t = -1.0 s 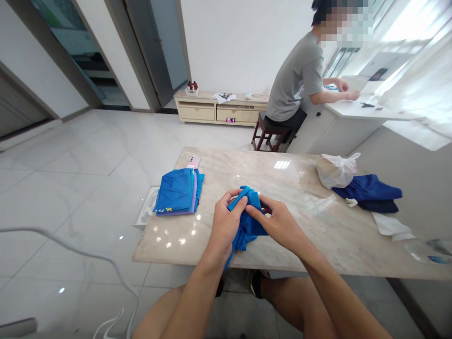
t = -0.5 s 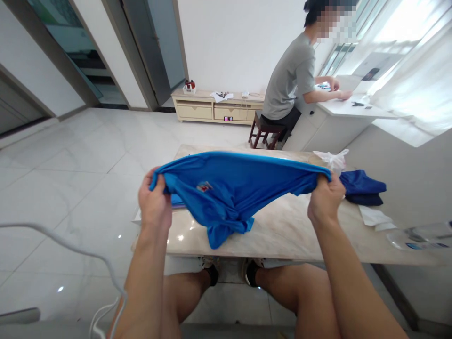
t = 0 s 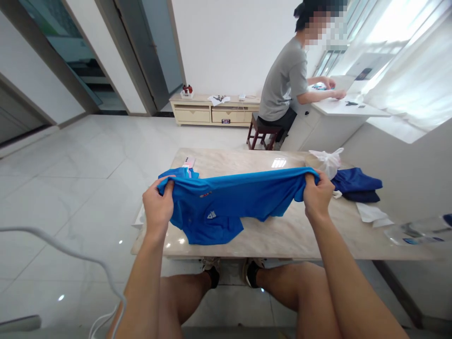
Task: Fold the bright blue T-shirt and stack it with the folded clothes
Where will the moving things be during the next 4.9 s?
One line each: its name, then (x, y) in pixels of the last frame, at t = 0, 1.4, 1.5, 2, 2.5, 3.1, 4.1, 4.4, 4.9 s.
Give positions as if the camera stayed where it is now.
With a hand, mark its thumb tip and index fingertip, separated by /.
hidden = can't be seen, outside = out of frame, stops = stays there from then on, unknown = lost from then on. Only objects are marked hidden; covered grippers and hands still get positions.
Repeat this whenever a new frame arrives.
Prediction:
bright blue T-shirt: (230, 200) (263, 198) (265, 200) (250, 204) (235, 221) (240, 212) (240, 217) (232, 258) (235, 217)
left hand: (173, 180)/(172, 179) (218, 190)/(218, 190) (225, 197)/(222, 198) (218, 183)/(212, 195) (240, 199)/(231, 213) (232, 204)/(228, 207) (207, 212)/(211, 211) (218, 223)/(221, 228) (190, 193)/(192, 189)
right hand: (308, 172)/(305, 169) (306, 176)/(301, 180) (310, 177)/(304, 179) (304, 176)/(303, 184) (242, 214)/(244, 183) (262, 190)/(260, 197) (264, 210)/(259, 210) unknown

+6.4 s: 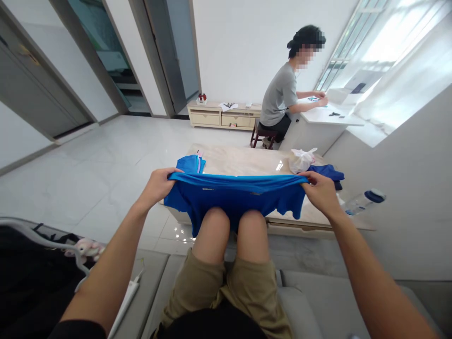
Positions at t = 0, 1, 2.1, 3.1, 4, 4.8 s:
bright blue T-shirt: (234, 196) (234, 197) (238, 197) (235, 194) (235, 189) (237, 177)
left hand: (178, 178)/(185, 175) (218, 191)/(215, 184) (220, 180)/(218, 174) (220, 172)/(219, 166) (218, 184)/(216, 177) (220, 173)/(218, 168)
right hand: (298, 179)/(296, 176) (252, 192)/(254, 186) (269, 183)/(275, 180) (249, 176)/(254, 171) (252, 187)/(257, 181) (253, 177)/(259, 172)

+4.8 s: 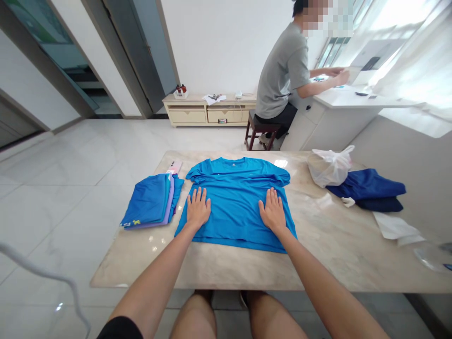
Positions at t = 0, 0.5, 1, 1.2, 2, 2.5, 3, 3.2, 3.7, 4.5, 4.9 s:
bright blue T-shirt: (236, 203) (237, 220) (239, 213) (238, 210) (238, 209) (237, 214) (242, 225) (241, 228) (243, 237) stops
left hand: (208, 200)/(205, 190) (201, 235)/(195, 220) (202, 224)/(198, 211) (203, 217)/(199, 206) (205, 213)/(200, 202) (204, 227)/(198, 214) (196, 259)/(190, 244) (190, 268)/(187, 260) (178, 281)/(178, 270) unknown
right hand: (261, 201)/(269, 191) (273, 234)/(278, 219) (272, 219)/(276, 208) (273, 213)/(276, 205) (273, 212)/(272, 205) (268, 224)/(272, 210) (280, 250)/(281, 233) (292, 253)/(285, 237) (297, 279)/(291, 254) (263, 230)/(264, 228) (267, 228)/(266, 222)

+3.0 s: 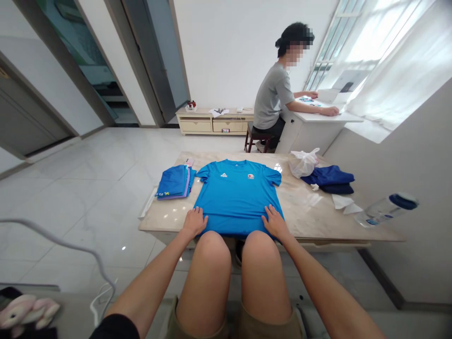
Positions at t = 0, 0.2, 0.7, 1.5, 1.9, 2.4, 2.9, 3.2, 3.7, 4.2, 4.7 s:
bright blue T-shirt: (237, 198) (237, 199) (237, 203) (238, 206) (238, 207) (240, 212) stops
left hand: (207, 215)/(202, 209) (203, 219)/(200, 218) (196, 224)/(194, 222) unknown
right hand: (263, 215)/(266, 207) (271, 217)/(268, 209) (273, 230)/(271, 218) (252, 203)/(254, 203) (255, 201)/(256, 200) (257, 203)/(259, 203) (282, 197)/(286, 196) (281, 198)/(291, 201) (291, 200)/(294, 201) unknown

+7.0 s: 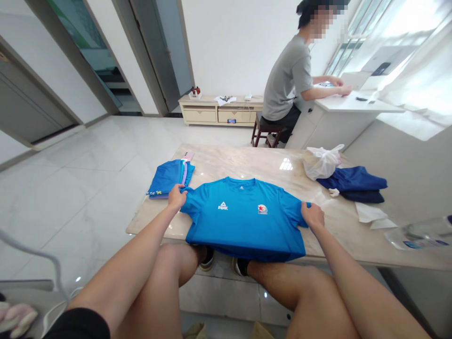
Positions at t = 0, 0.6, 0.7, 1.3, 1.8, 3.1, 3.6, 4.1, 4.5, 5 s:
left hand: (186, 190)/(184, 186) (214, 182)/(215, 174) (214, 181)/(216, 175) (220, 210)/(220, 197) (214, 201)/(218, 195) (225, 214)/(221, 208) (218, 206)/(217, 205) (212, 203)/(207, 201) (215, 197)/(214, 197) (216, 205)/(218, 193)
right hand: (304, 202)/(306, 207) (288, 187)/(285, 189) (289, 187)/(285, 188) (275, 205)/(274, 197) (274, 211)/(273, 202) (271, 213)/(271, 211) (279, 212)/(281, 211) (277, 210)/(279, 210) (280, 204)/(275, 203) (271, 210)/(269, 197)

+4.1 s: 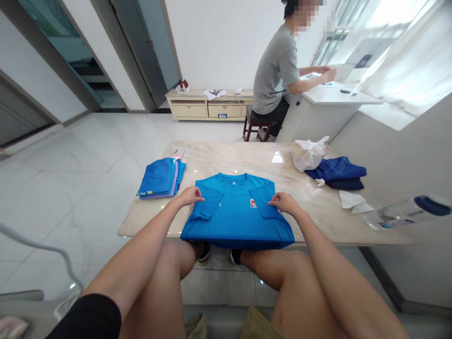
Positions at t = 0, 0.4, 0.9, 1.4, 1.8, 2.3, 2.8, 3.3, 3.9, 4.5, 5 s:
bright blue T-shirt: (237, 212) (234, 213) (235, 210) (228, 214) (227, 216) (228, 215) (227, 195) (224, 173) (225, 176) (224, 179) (223, 189)
left hand: (205, 201)/(200, 199) (207, 195)/(207, 194) (209, 202)/(210, 190) (203, 210)/(205, 198) (192, 205)/(193, 196) (195, 203)/(193, 196) (193, 154)/(191, 151) (188, 174)/(190, 172) (193, 195)/(189, 193) (200, 198)/(200, 199) (207, 210)/(208, 208)
right hand: (268, 203)/(270, 203) (270, 197)/(266, 197) (262, 204)/(260, 191) (254, 210)/(255, 197) (265, 200)/(262, 197) (260, 202)/(259, 195) (260, 150)/(261, 148) (265, 175)/(264, 174) (255, 196)/(260, 194) (249, 198)/(251, 199) (241, 213)/(243, 210)

